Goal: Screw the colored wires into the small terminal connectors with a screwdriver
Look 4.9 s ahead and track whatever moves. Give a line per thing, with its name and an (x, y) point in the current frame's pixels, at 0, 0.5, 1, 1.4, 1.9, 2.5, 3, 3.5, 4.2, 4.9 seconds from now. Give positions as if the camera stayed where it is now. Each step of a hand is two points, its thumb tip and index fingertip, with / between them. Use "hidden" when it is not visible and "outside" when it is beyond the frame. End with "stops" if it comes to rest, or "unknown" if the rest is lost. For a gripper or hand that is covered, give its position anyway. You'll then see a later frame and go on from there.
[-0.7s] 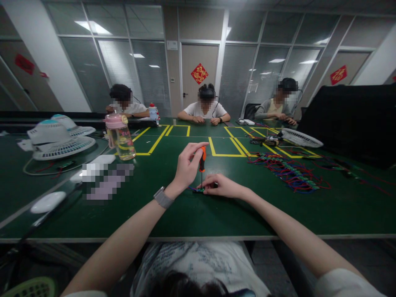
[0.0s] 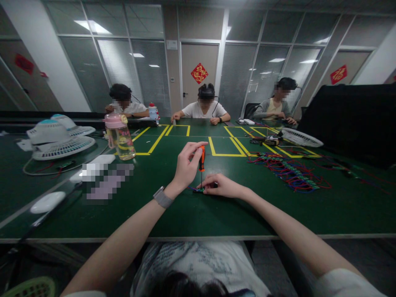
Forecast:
left hand: (201, 149)/(208, 145) (201, 148)/(209, 144) (204, 149)/(209, 144) (203, 150)/(209, 144) (206, 150)/(209, 145) (204, 150)/(209, 144) (202, 149)/(210, 143) (210, 154)/(210, 148) (203, 149)/(211, 143) (206, 152)/(211, 144)

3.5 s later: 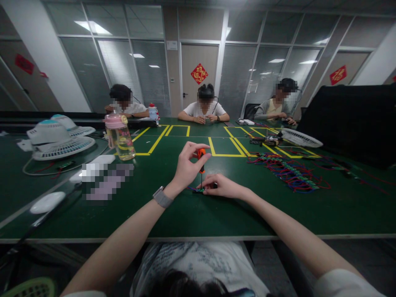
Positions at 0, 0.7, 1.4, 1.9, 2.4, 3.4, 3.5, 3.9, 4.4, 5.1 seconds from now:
left hand: (209, 155)/(210, 148) (202, 150)/(210, 143) (206, 152)/(211, 144) (203, 149)/(210, 143) (211, 155)/(211, 149) (200, 149)/(208, 143) (203, 150)/(208, 143) (201, 150)/(208, 148) (205, 151)/(208, 145) (205, 152)/(209, 145)

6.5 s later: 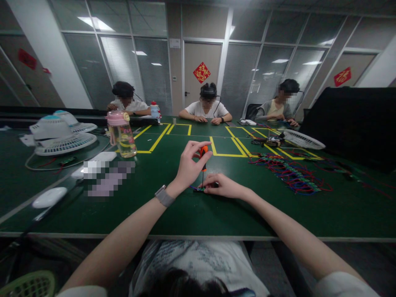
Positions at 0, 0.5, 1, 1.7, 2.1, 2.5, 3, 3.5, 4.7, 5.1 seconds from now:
left hand: (210, 153)/(212, 145) (206, 150)/(211, 144) (209, 152)/(210, 145) (208, 151)/(210, 145) (205, 149)/(211, 144) (209, 151)/(211, 145) (206, 150)/(210, 144) (209, 151)/(212, 146) (203, 149)/(212, 143) (208, 151)/(211, 146)

